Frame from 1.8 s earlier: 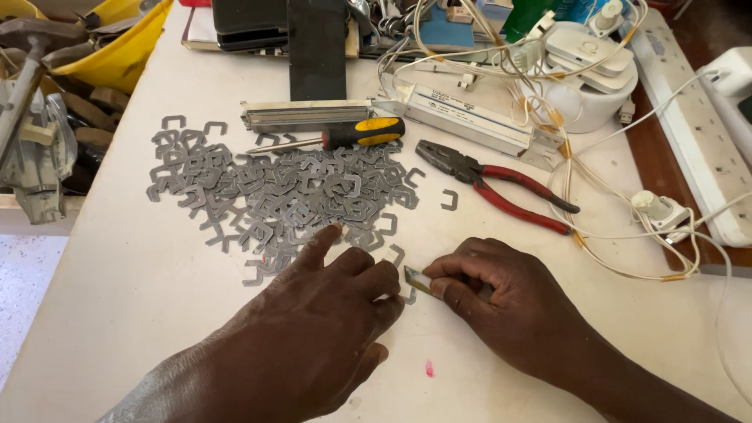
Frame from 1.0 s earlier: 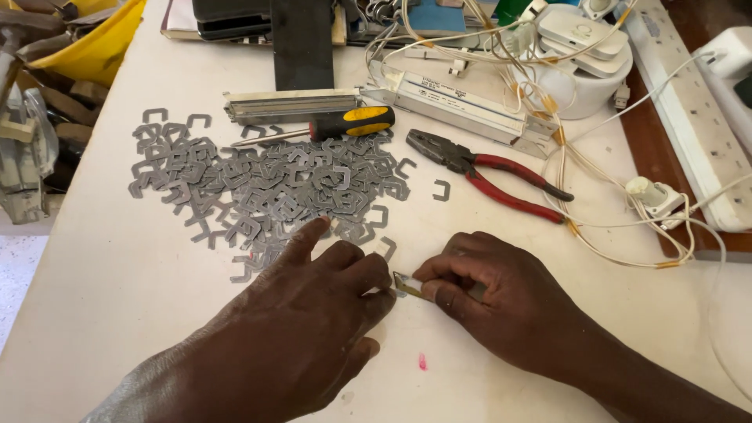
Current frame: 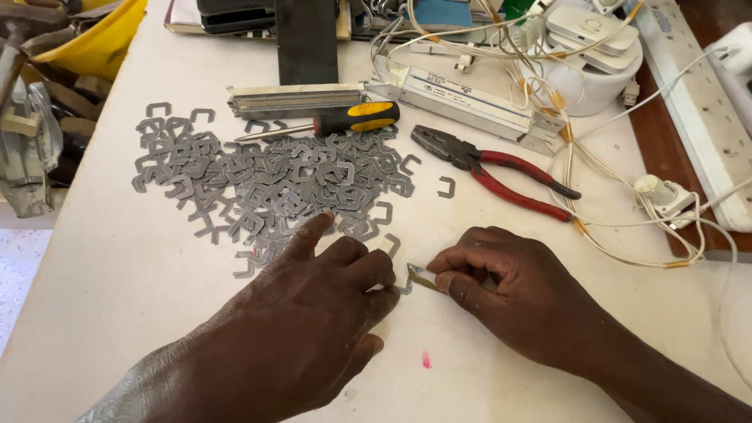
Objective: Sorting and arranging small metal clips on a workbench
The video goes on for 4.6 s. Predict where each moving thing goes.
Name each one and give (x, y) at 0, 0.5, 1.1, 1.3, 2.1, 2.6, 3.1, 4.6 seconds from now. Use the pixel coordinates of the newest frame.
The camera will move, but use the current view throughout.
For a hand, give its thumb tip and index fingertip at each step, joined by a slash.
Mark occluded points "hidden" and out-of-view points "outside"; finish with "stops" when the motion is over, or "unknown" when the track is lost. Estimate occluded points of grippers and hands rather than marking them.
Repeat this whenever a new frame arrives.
small flat metal blade: (424, 276) (423, 276) (422, 277) (423, 277) (423, 282) (418, 270) (413, 269) (413, 266)
right hand: (437, 278)/(426, 277) (439, 278)/(427, 273) (438, 280)/(427, 277) (438, 280)/(425, 274) (442, 293)/(431, 281) (435, 279)/(429, 273) (429, 276)/(420, 270) (430, 272)/(422, 270)

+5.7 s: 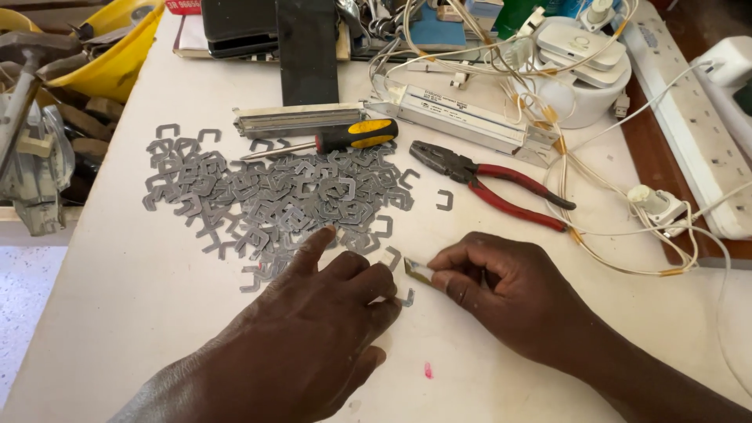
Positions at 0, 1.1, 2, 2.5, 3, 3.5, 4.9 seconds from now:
small flat metal blade: (419, 271) (412, 291) (424, 286) (424, 286) (424, 287) (424, 293) (458, 239)
left hand: (379, 358)/(393, 311) (379, 361)/(393, 313) (379, 360)/(394, 312) (379, 360)/(393, 313) (378, 360)/(391, 314) (380, 359)/(393, 310) (394, 283)/(377, 292)
right hand: (437, 278)/(433, 276) (429, 295)/(422, 295) (441, 295)/(436, 295) (443, 294)/(435, 294) (440, 294)/(435, 297) (441, 298)/(434, 302) (480, 256)/(455, 217)

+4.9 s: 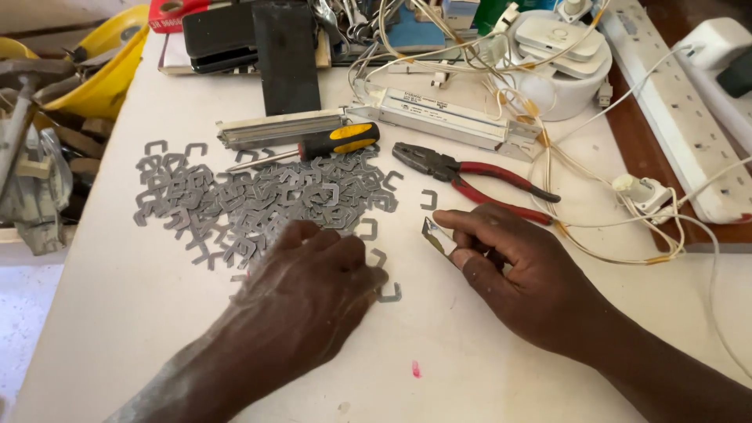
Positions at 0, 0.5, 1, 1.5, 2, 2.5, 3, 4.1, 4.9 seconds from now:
small flat metal blade: (439, 239) (440, 249) (423, 273) (414, 279) (410, 282) (412, 286) (413, 293) (434, 231) (434, 252)
grey U-shaped metal clip: (390, 293) (390, 293) (388, 277) (398, 282) (398, 285) stops
left hand: (377, 285)/(363, 294) (358, 277)/(390, 273) (376, 282)/(363, 279) (375, 284)/(379, 288) (372, 282)/(386, 290) (378, 279)/(366, 294) (369, 280)/(362, 302) (391, 267)/(384, 242) (396, 265)/(387, 275)
right hand: (462, 255)/(436, 216) (464, 261)/(431, 236) (440, 283)/(425, 268) (433, 278)/(415, 272) (428, 278)/(414, 277) (430, 284)/(416, 282) (434, 288)/(416, 286) (455, 256)/(440, 222) (453, 265)/(451, 256)

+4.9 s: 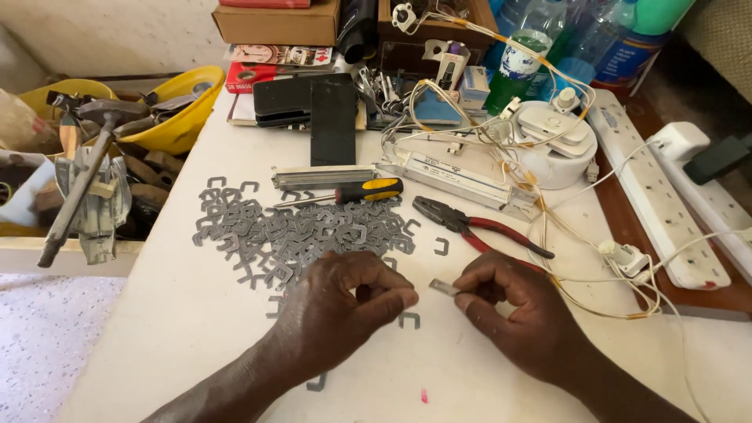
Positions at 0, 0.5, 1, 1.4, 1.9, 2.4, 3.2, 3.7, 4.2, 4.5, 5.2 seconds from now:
small flat metal blade: (445, 288) (446, 270) (506, 212) (504, 196) (498, 187) stops
left hand: (416, 293)/(407, 302) (382, 260)/(377, 272) (386, 274)/(385, 286) (390, 278)/(388, 287) (366, 247)/(364, 253) (327, 243)/(328, 235) (326, 235)/(329, 233) (316, 234)/(330, 224) (319, 228)/(332, 222) (320, 224)/(328, 224) (335, 237)/(339, 237)
right hand: (460, 301)/(459, 293) (465, 288)/(463, 277) (529, 228)/(523, 214) (524, 204)/(518, 194) (515, 190)/(510, 174) (421, 247)/(414, 230) (408, 261)/(400, 248) (413, 265)/(402, 256) (415, 262)/(400, 256) (424, 255)/(400, 242) (415, 252)/(402, 234)

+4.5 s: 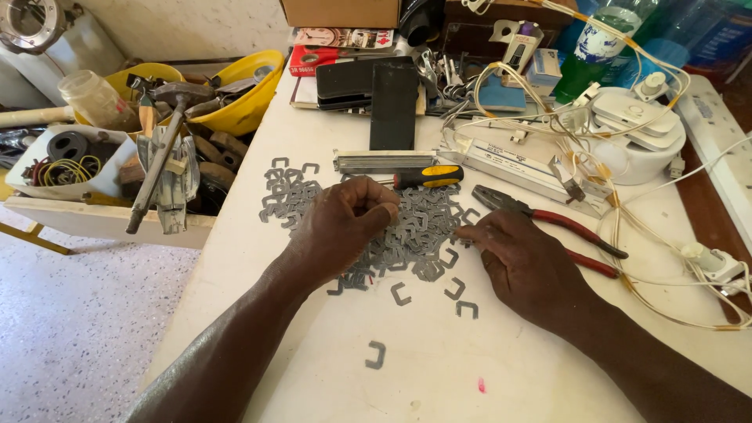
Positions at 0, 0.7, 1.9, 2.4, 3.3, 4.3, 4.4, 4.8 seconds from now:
left hand: (388, 210)/(394, 209) (403, 223)/(405, 223) (430, 280)/(431, 285) (466, 314)/(446, 305) (460, 298)/(456, 294) (463, 304)/(445, 306) (464, 306)/(448, 305) (465, 299)/(449, 311)
right hand: (487, 247)/(461, 232) (479, 243)/(466, 224) (486, 300)/(474, 282) (506, 283)/(500, 277) (492, 302)/(485, 296) (484, 292)/(475, 270) (482, 295)/(475, 291) (480, 296)/(475, 298)

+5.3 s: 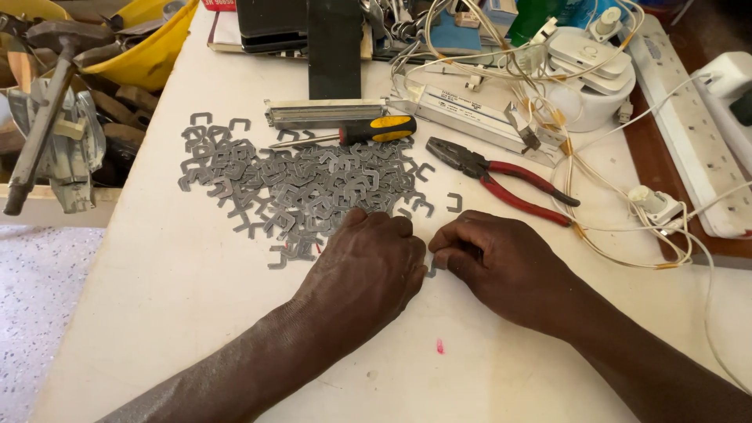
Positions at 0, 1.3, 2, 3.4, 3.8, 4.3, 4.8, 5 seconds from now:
right hand: (438, 255)/(435, 260) (440, 251)/(434, 256) (435, 252)/(430, 257) (440, 253)/(437, 258) (442, 253)/(435, 257) (440, 247)/(438, 250) (441, 247)/(436, 252) (456, 232)/(450, 236)

